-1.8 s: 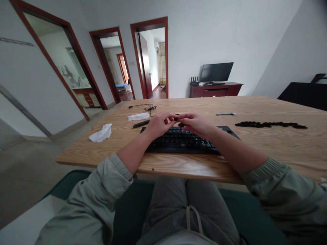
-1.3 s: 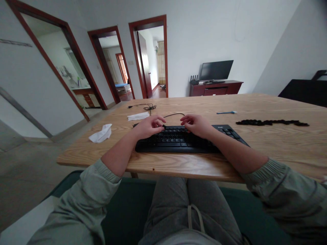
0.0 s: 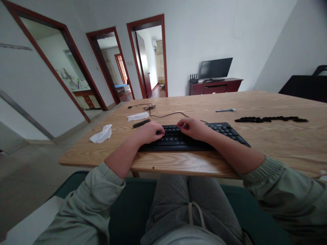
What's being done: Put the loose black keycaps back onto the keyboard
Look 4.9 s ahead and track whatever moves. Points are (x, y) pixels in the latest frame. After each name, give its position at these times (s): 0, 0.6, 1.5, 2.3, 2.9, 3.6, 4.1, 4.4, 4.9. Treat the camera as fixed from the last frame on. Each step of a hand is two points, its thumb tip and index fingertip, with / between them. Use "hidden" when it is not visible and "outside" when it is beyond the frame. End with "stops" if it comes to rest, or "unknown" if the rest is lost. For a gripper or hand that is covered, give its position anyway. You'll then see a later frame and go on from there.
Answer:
black keycap: (184, 126) (184, 126) (185, 126) (168, 119) (171, 128) (168, 132) stops
left hand: (163, 135)/(165, 135) (163, 134)/(165, 135) (164, 134)/(165, 136) (167, 129)/(169, 123) (169, 131)/(169, 130) (166, 134)/(168, 134) (165, 133)/(168, 133) stops
right hand: (182, 129)/(177, 128) (182, 128)/(178, 127) (182, 128)/(178, 126) (166, 116)/(166, 116) (175, 128)/(172, 128) (171, 135)/(169, 136) stops

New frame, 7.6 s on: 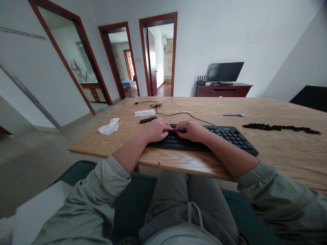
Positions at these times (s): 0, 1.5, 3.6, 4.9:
wide black keycap: hidden hidden (283, 119) (205, 135)
left hand: (167, 132)/(175, 131) (167, 134)/(177, 135) (162, 121)/(168, 122) (202, 136)/(202, 135)
right hand: (178, 134)/(173, 133) (179, 133)/(175, 134) (275, 123)/(280, 120) (211, 137)/(205, 136)

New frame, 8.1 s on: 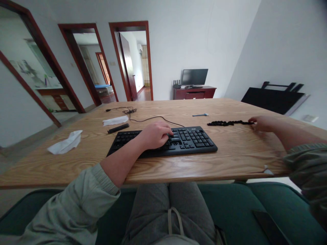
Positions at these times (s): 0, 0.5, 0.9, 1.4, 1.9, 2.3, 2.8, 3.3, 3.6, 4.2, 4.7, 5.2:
long black keycap: (252, 123) (197, 126) (174, 139) (174, 141) (174, 142) (175, 143) (175, 143) (177, 141) (177, 141) stops
small black keycap: hidden hidden hidden hidden hidden hidden hidden hidden (244, 122) (243, 116) (168, 126) (169, 132)
left hand: (166, 134)/(173, 136) (172, 133)/(173, 128) (172, 138)/(172, 138) (171, 144)/(173, 144) (171, 144)/(174, 145) (170, 144)/(174, 146) (170, 146)/(179, 143) (170, 146)/(180, 142) (170, 146)/(179, 143) (155, 124)/(164, 121) (168, 130)/(170, 125) (168, 135)/(172, 131)
right hand: (249, 119)/(249, 122) (200, 129)/(200, 127) (180, 140)/(180, 140) (183, 144)/(177, 144) (184, 145)/(177, 146) (185, 146)/(179, 147) (240, 112)/(238, 111) unknown

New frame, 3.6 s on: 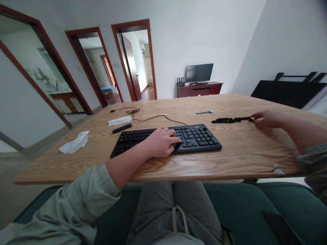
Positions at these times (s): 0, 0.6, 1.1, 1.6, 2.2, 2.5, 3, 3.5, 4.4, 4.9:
small black keycap: (252, 118) (251, 112) (169, 125) (170, 132) (170, 138) (171, 138) (170, 139) (172, 139) hidden hidden
small black keycap: (251, 120) (251, 120) (251, 120) (251, 120) (251, 120) (251, 120) (251, 120) (251, 120) (170, 122) (169, 124)
left hand: (172, 145)/(182, 142) (156, 124)/(165, 121) (169, 130)/(171, 124) (169, 134)/(174, 130) (170, 140)/(172, 138) (171, 140)/(171, 140) (167, 141)/(173, 142) (166, 140)/(172, 142) (174, 124)/(175, 120) (171, 127)/(171, 122)
right hand: (254, 121)/(252, 120) (246, 114)/(247, 113) (170, 127)/(172, 123) (171, 131)/(172, 127) (177, 126)/(176, 125) (180, 125)/(179, 124) (195, 116)/(194, 116) (256, 123)/(254, 121) (174, 125)/(172, 122) (174, 128)/(172, 125)

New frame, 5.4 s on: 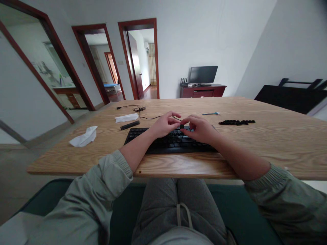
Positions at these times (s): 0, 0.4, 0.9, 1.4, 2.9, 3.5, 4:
small black keycap: (182, 127) (181, 134) (182, 134) (182, 135) hidden hidden hidden
small black keycap: hidden hidden hidden hidden (238, 116) (180, 124) (177, 133)
left hand: (181, 126)/(180, 119) (172, 119)/(172, 116) (168, 122)/(172, 120) (175, 131)/(179, 131) (177, 125)/(179, 124) (181, 126)/(180, 125) (177, 135)/(178, 133)
right hand: (183, 130)/(180, 125) (183, 134)/(182, 135) (187, 136)/(183, 137) (187, 138)/(183, 137) (236, 119)/(237, 117) (182, 127)/(180, 125) (192, 119)/(194, 117)

